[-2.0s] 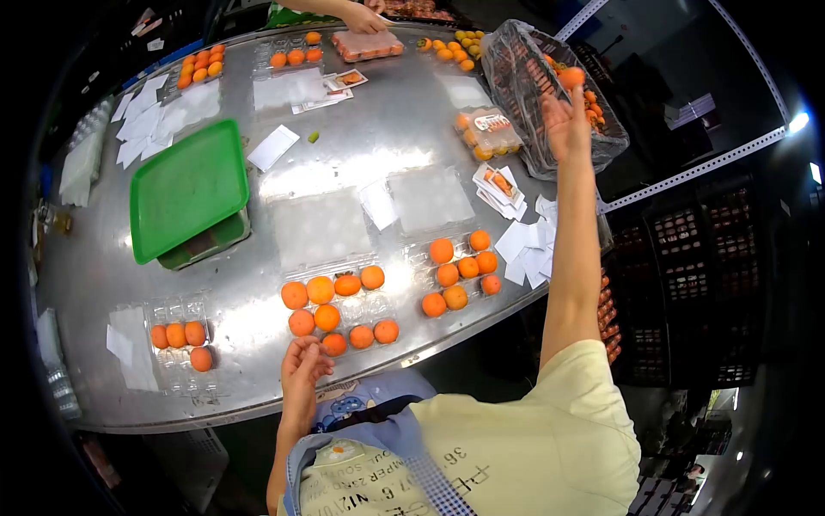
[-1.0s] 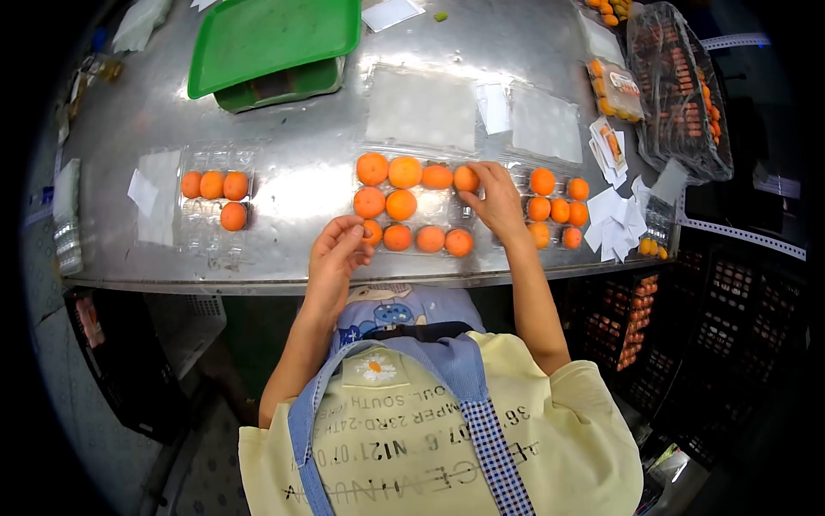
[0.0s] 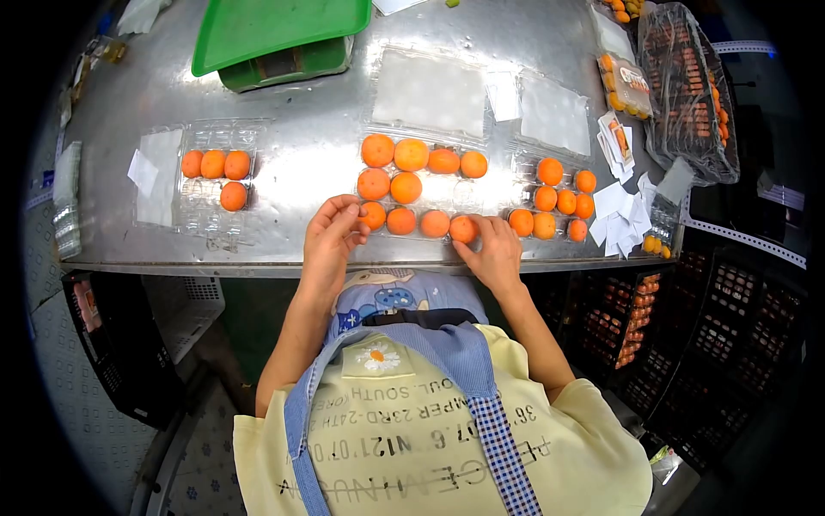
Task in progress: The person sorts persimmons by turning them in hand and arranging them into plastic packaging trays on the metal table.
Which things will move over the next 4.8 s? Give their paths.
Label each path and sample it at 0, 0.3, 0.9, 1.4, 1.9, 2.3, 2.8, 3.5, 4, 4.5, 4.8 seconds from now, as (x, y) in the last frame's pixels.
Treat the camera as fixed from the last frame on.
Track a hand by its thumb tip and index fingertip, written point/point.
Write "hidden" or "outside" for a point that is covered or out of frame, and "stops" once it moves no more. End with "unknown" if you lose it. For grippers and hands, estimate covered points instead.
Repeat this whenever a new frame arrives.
orange persimmon: (463, 228) (455, 232) (415, 234) (406, 239) (400, 234) (396, 234) (412, 218) (406, 229) (363, 227) (256, 237) (212, 241)
left hand: (355, 207)/(359, 200) (392, 221)/(400, 209) (391, 221)/(410, 204) (398, 229)/(404, 204) (386, 217)/(404, 210) (385, 213)/(399, 220) (361, 206)/(391, 208) (390, 227)/(391, 208) (373, 245)/(341, 215) (218, 247)/(217, 231) (184, 280)/(186, 271)
right hand: (463, 241)/(474, 218) (456, 252)/(464, 213) (426, 256)/(425, 210) (410, 260)/(413, 218) (411, 246)/(407, 212) (400, 258)/(404, 215) (421, 227)/(411, 202) (412, 258)/(410, 203) (369, 252)/(370, 199) (264, 256)/(253, 215) (221, 250)/(206, 226)

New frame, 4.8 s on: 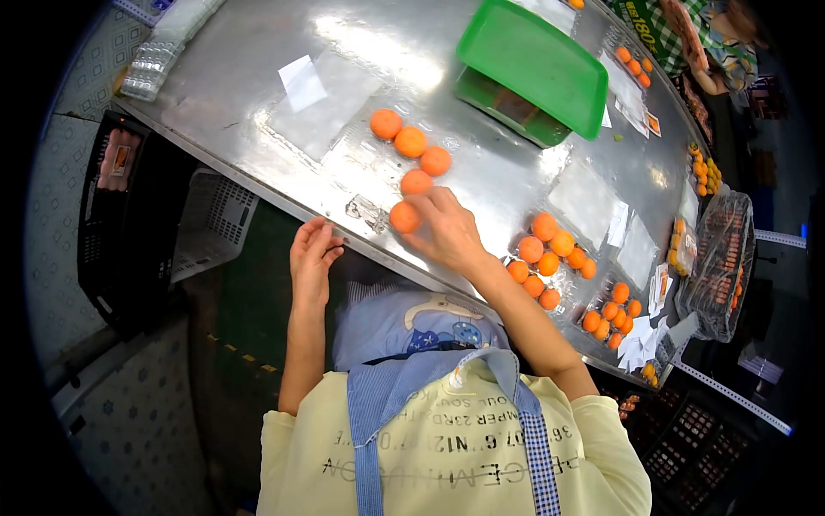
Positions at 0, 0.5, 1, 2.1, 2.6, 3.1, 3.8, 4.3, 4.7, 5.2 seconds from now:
orange persimmon: (549, 299) (549, 299) (549, 299) (569, 306) (579, 306) (594, 294) hidden hidden hidden hidden
orange persimmon: (534, 286) (534, 286) (534, 286) (534, 286) (534, 286) (534, 286) (534, 286) (533, 287) (539, 293) (558, 298)
left hand: (326, 228)/(325, 218) (341, 207)/(345, 201) (380, 208)/(380, 200) (531, 275)/(536, 257) (578, 315)/(582, 288) (580, 305)/(575, 283) (535, 261)/(530, 250) (538, 268)/(537, 258) (541, 279)/(541, 263) (566, 315)/(580, 285)
right hand: (408, 231)/(412, 200) (402, 220)/(397, 199) (408, 223)/(409, 201) (560, 317)/(582, 298) (582, 313)/(588, 296) (595, 302)/(598, 283) (597, 281)/(600, 269) (536, 300)/(549, 280) (543, 304)/(558, 284) (572, 315)/(578, 290)

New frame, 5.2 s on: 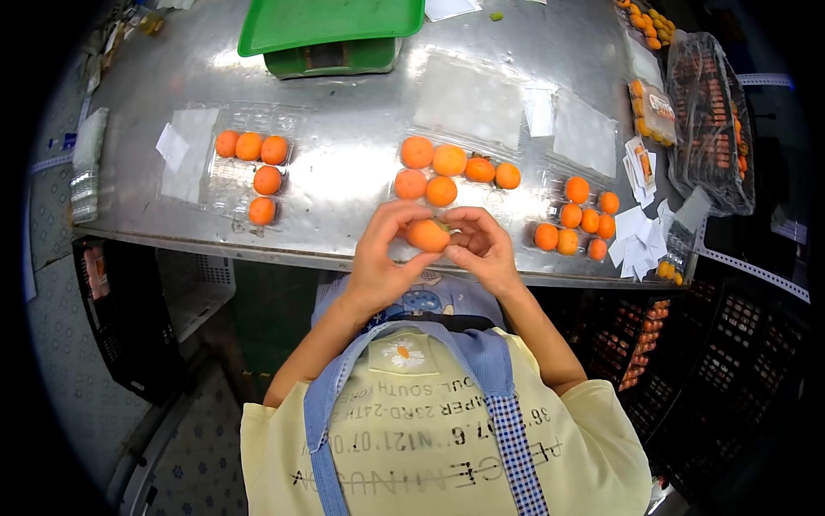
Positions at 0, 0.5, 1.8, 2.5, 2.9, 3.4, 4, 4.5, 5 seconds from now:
orange persimmon: (428, 235) (435, 240) (417, 226) (326, 216) (239, 213) (209, 202) stops
left hand: (433, 256)/(428, 212) (430, 260)/(426, 217) (398, 220)/(415, 210) (312, 222)/(310, 207) (205, 246)/(210, 235) (198, 251)/(202, 245) (205, 235)/(205, 227) (235, 193)/(238, 186) (329, 211)/(320, 183)
right hand: (446, 253)/(448, 216) (442, 261)/(446, 221) (449, 223)/(438, 224) (321, 241)/(318, 199) (234, 229)/(229, 197) (203, 212)/(198, 193) (207, 206)/(201, 185) (409, 162)/(422, 137) (425, 150)/(422, 144)

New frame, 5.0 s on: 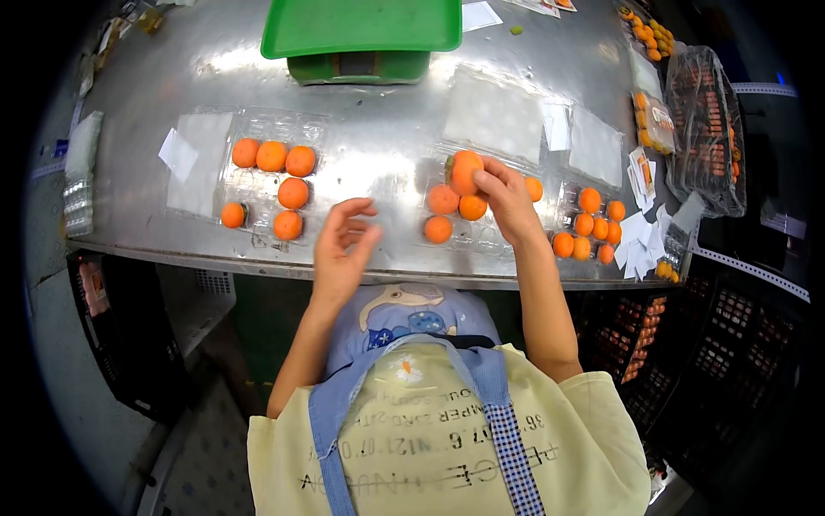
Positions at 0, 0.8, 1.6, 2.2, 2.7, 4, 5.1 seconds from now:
orange persimmon: (465, 172) (458, 222) (451, 224) (450, 231) (449, 239) (442, 240) (414, 229)
left hand: (380, 231)/(369, 202) (463, 246)/(456, 201) (426, 220)/(455, 219) (427, 223)/(455, 220) (425, 230)/(452, 229) (462, 259)/(433, 215) (383, 223)/(425, 205)
right hand: (474, 171)/(464, 162) (478, 208)/(455, 232) (458, 245)/(454, 202) (452, 236)/(441, 206) (463, 220)/(441, 199) (451, 256)/(453, 220) (460, 246)/(464, 213)

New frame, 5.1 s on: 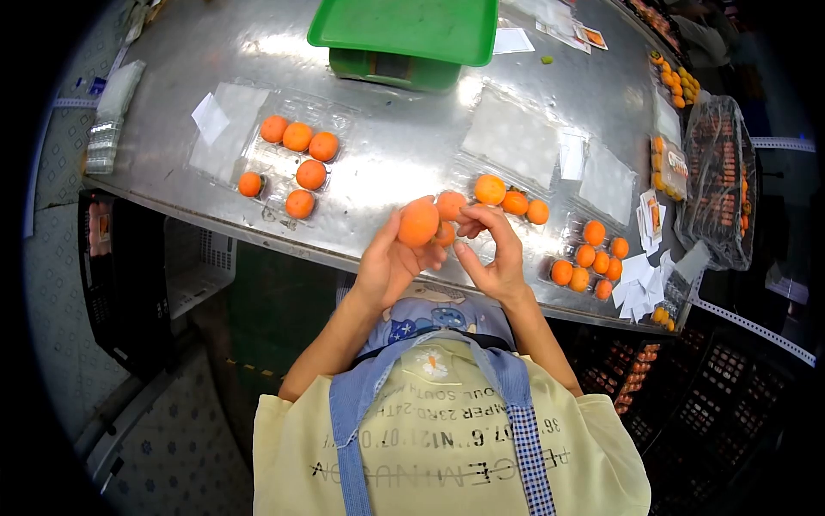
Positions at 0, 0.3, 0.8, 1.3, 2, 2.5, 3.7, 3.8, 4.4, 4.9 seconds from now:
orange persimmon: (418, 223) (417, 223) (396, 229) (342, 209) (297, 172) (288, 105) (260, 158) stops
left hand: (389, 209)/(432, 201) (389, 208)/(427, 200) (363, 214)/(394, 198) (284, 203)/(327, 183) (215, 199)/(216, 188) (219, 207)/(214, 200) (222, 202)/(219, 195) (222, 201)/(219, 195) (227, 203)/(225, 197) (252, 208)/(246, 201)
right hand: (458, 243)/(466, 211) (444, 245)/(453, 211) (403, 244)/(404, 213) (334, 233)/(338, 188) (278, 189)/(282, 150) (268, 119)/(277, 88) (250, 165)/(246, 149) (250, 165)/(245, 147) (474, 166)/(482, 155) (519, 204)/(521, 196)

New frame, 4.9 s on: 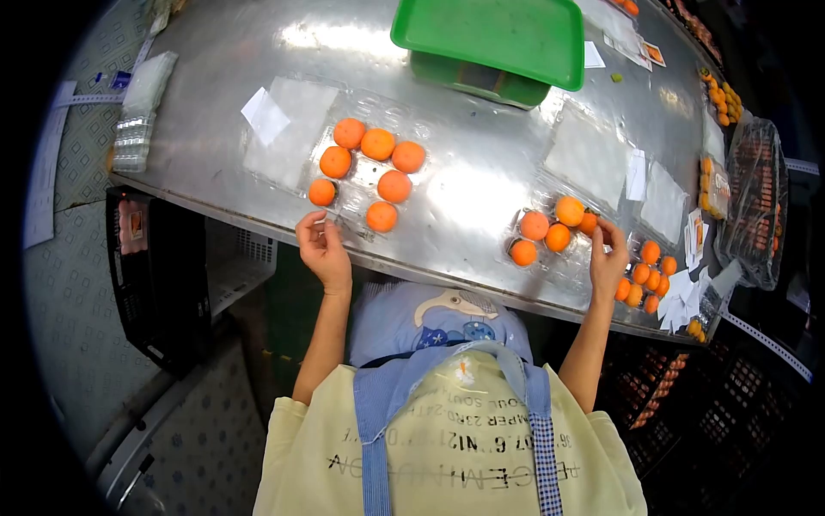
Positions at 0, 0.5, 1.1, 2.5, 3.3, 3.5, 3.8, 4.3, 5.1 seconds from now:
orange persimmon: (534, 226) (534, 226) (533, 224) (557, 258) (559, 283) (543, 285) (559, 278) (536, 262) (550, 260)
left hand: (329, 222)/(322, 214) (405, 240)/(398, 229) (466, 238)/(468, 230) (563, 277)/(560, 234) (566, 299)/(569, 255) (566, 308)/(573, 264) (567, 285)/(572, 251) (560, 283)/(554, 237) (541, 248)/(553, 238)
right hand: (598, 229)/(600, 222) (598, 243)/(604, 234) (540, 236)/(545, 216) (580, 242)/(570, 239) (595, 236)/(573, 220) (568, 254)/(560, 234) (591, 234)/(572, 222) (574, 244)/(560, 232) (564, 284)/(571, 249)

